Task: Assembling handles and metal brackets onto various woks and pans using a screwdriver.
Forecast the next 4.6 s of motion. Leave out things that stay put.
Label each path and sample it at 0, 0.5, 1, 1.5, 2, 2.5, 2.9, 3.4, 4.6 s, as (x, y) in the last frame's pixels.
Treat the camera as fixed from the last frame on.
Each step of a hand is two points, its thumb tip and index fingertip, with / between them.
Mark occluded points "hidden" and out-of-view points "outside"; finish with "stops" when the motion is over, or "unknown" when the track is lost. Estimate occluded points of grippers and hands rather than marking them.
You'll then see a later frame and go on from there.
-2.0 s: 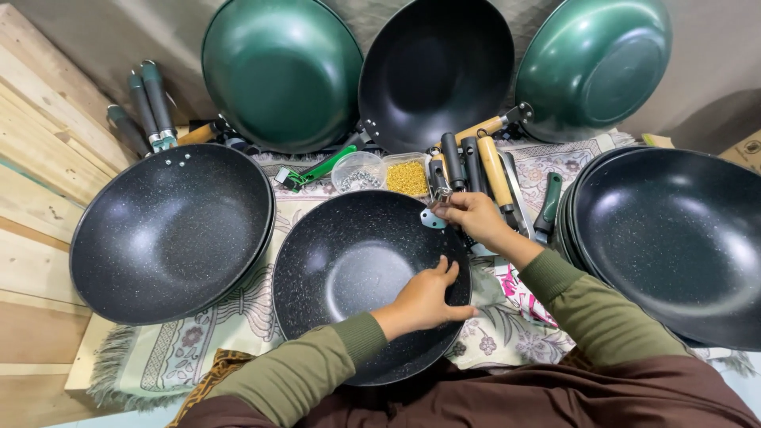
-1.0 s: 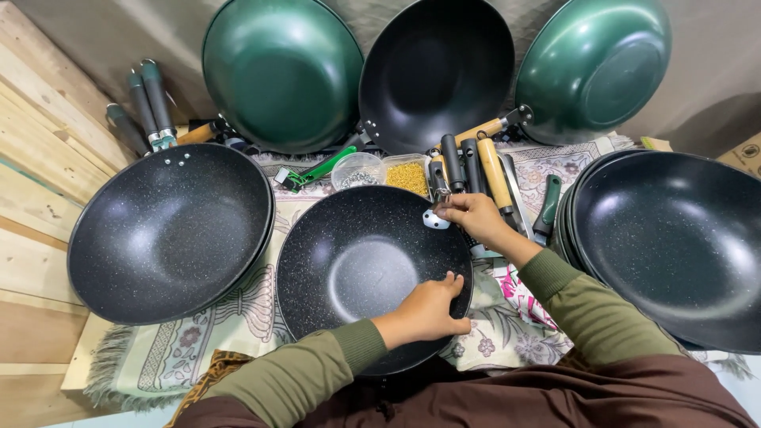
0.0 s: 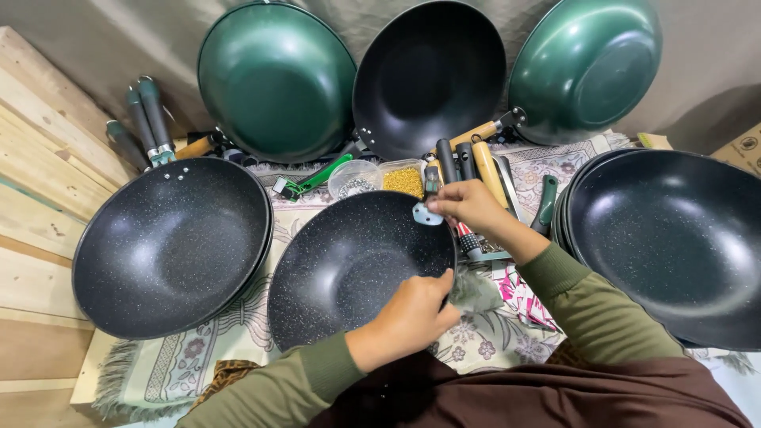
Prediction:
green wok with speckled black interior, no handle: (360, 276) (379, 277) (369, 272) (360, 267) (359, 271) (355, 269) (356, 271) (353, 271) (349, 277)
metal handle bracket: (428, 206) (428, 168) (421, 170) (456, 163) (418, 239) (411, 254) (402, 252) (402, 255) (403, 260)
left hand: (451, 311)/(449, 275) (406, 283)/(437, 255) (374, 269)/(380, 261) (365, 268)/(356, 273) (361, 266)/(355, 273) (357, 268)/(351, 276) (359, 268)/(343, 284) (376, 276)/(339, 294) (373, 284)/(342, 295)
right hand: (431, 208)/(436, 215) (433, 171)/(426, 169) (424, 174)/(415, 176) (453, 172)/(446, 165) (414, 232)/(403, 244) (396, 257)/(394, 248) (394, 255)/(389, 254) (390, 260)/(383, 255) (415, 284)/(393, 249)

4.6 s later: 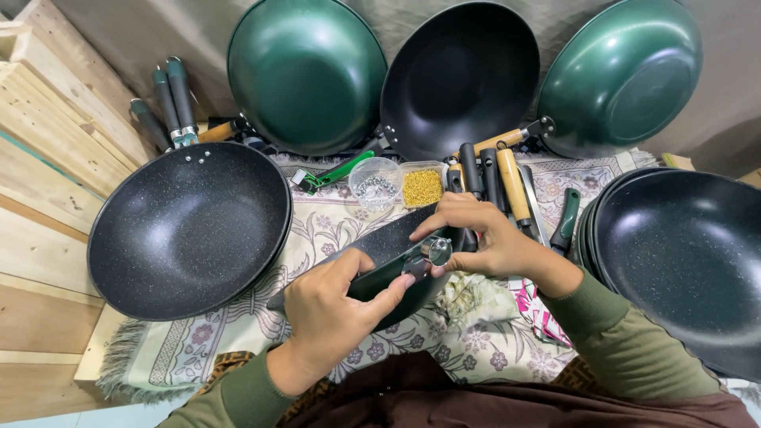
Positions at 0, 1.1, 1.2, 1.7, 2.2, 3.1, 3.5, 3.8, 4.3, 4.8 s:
metal handle bracket: (430, 256) (432, 261) (431, 262) (430, 262) (429, 263) (428, 264) (428, 279) (430, 288) (420, 293) (419, 288)
left hand: (400, 277)/(367, 285) (402, 282)/(367, 287) (402, 282)/(367, 289) (399, 281)/(366, 287) (398, 283)/(365, 289) (399, 281)/(365, 294) (399, 296)/(380, 299) (401, 297)/(382, 318) (401, 302)/(394, 307) (403, 298)/(382, 312)
right hand: (439, 280)/(420, 244) (434, 274)/(435, 258) (435, 273)/(433, 257) (435, 271)/(433, 255) (435, 272)/(434, 257) (434, 273)/(433, 258) (444, 278)/(432, 261) (434, 287)/(430, 268) (423, 294)/(425, 273) (433, 285)/(422, 268)

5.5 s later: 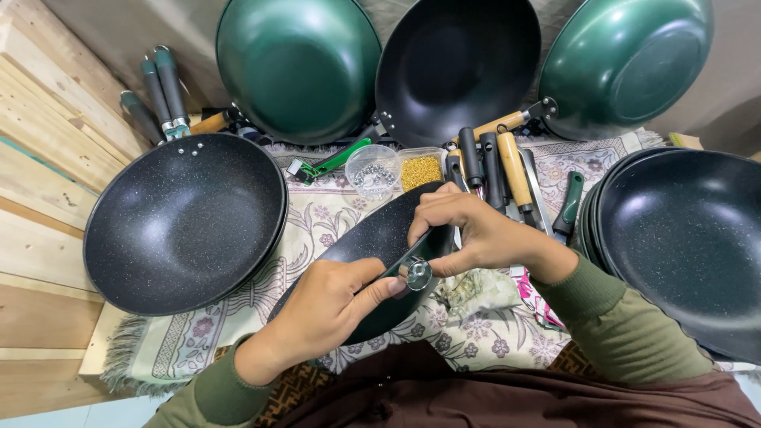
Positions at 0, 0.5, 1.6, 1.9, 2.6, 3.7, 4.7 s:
green wok with speckled black interior, no handle: (369, 262) (368, 262) (335, 239) (330, 236) (331, 236) (354, 250) (355, 255)
metal handle bracket: (415, 275) (412, 278) (313, 209) (307, 209) (306, 208) (349, 232) (355, 232)
round clear plastic tub of screws: (372, 171) (372, 171) (379, 166) (380, 165) (383, 148) (417, 227) hidden
left hand: (398, 282)/(374, 303) (392, 291)/(388, 296) (323, 229)/(331, 225) (320, 228)/(329, 213) (319, 228)/(328, 222) (353, 251)/(345, 267) (356, 254)/(364, 261)
right hand: (432, 273)/(419, 256) (426, 278)/(417, 259) (369, 172)/(360, 154) (401, 200)/(383, 184) (410, 169)/(396, 163) (402, 206)/(396, 196) (381, 239)/(373, 225)

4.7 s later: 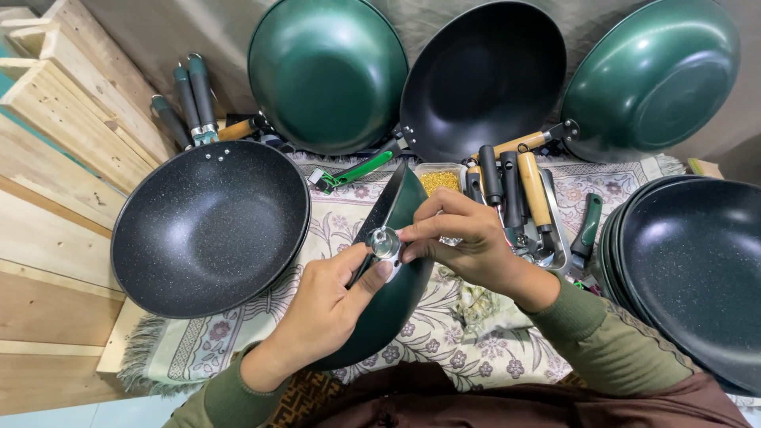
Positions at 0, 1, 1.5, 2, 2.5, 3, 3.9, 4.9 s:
left hand: (385, 267)/(391, 274) (391, 271)/(368, 296) (388, 273)/(383, 287) (390, 275)/(384, 289) (388, 271)/(378, 289) (385, 269)/(389, 278) (384, 273)/(388, 278) (389, 276)/(373, 294)
right hand: (407, 254)/(401, 239) (413, 259)/(405, 242) (411, 264)/(404, 242) (413, 266)/(406, 244) (410, 262)/(403, 257) (395, 270)/(403, 261) (398, 268)/(403, 259) (405, 262)/(410, 244)

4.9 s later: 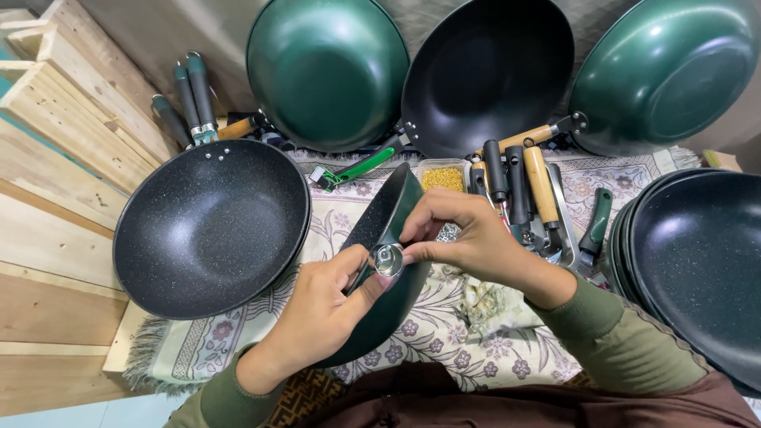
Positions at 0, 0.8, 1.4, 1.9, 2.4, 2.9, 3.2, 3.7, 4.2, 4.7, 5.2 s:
green wok with speckled black interior, no handle: (383, 264) (396, 271) (395, 273) (394, 270) (389, 267) (391, 260) (387, 256) (389, 260) (387, 260) (377, 258) (367, 269)
metal handle bracket: (388, 259) (398, 278) (400, 280) (398, 283) (401, 284) (382, 264) (383, 264) (387, 271) (388, 272) (390, 274) (391, 278)
left hand: (388, 275)/(373, 293) (399, 294)/(372, 306) (401, 293)/(379, 307) (396, 296)/(381, 304) (405, 292)/(379, 303) (388, 277)/(388, 280) (389, 273)/(383, 283) (391, 276)/(373, 296) (391, 278)/(371, 296) (394, 282)/(382, 296) (386, 291)/(383, 296)
right hand: (406, 260)/(410, 242) (418, 280)/(418, 238) (421, 279)/(419, 242) (417, 283)/(418, 246) (418, 281)/(418, 247) (442, 190)/(441, 179) (457, 234)/(449, 234) (444, 238)/(444, 238) (445, 229)/(445, 223) (412, 178)/(407, 169) (392, 245)/(378, 255)

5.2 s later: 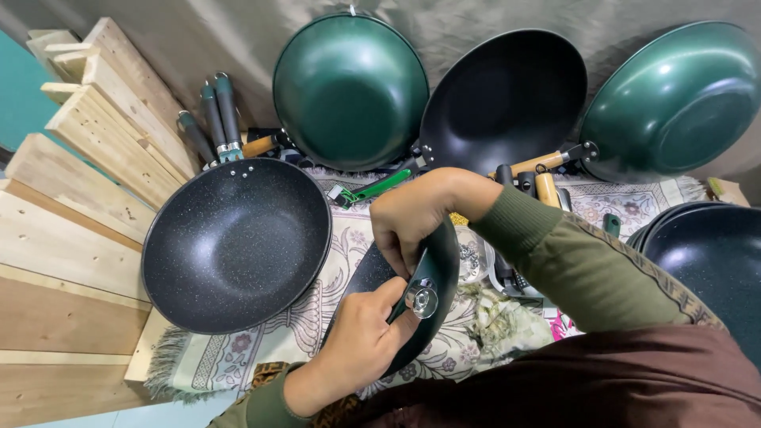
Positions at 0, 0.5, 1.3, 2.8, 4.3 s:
green wok with speckled black interior, no handle: (398, 288) (398, 292) (397, 295) (396, 278) (401, 259)
metal handle bracket: (422, 298) (424, 299) (425, 301) (427, 289) (403, 230)
left hand: (417, 311)/(413, 315) (416, 312)/(404, 319) (419, 309)/(403, 322) (418, 303)/(403, 322) (412, 244)/(401, 284)
right hand: (419, 266)/(406, 275) (416, 272)/(416, 279) (418, 276)/(404, 293) (445, 267)/(371, 260) (455, 260)/(457, 257)

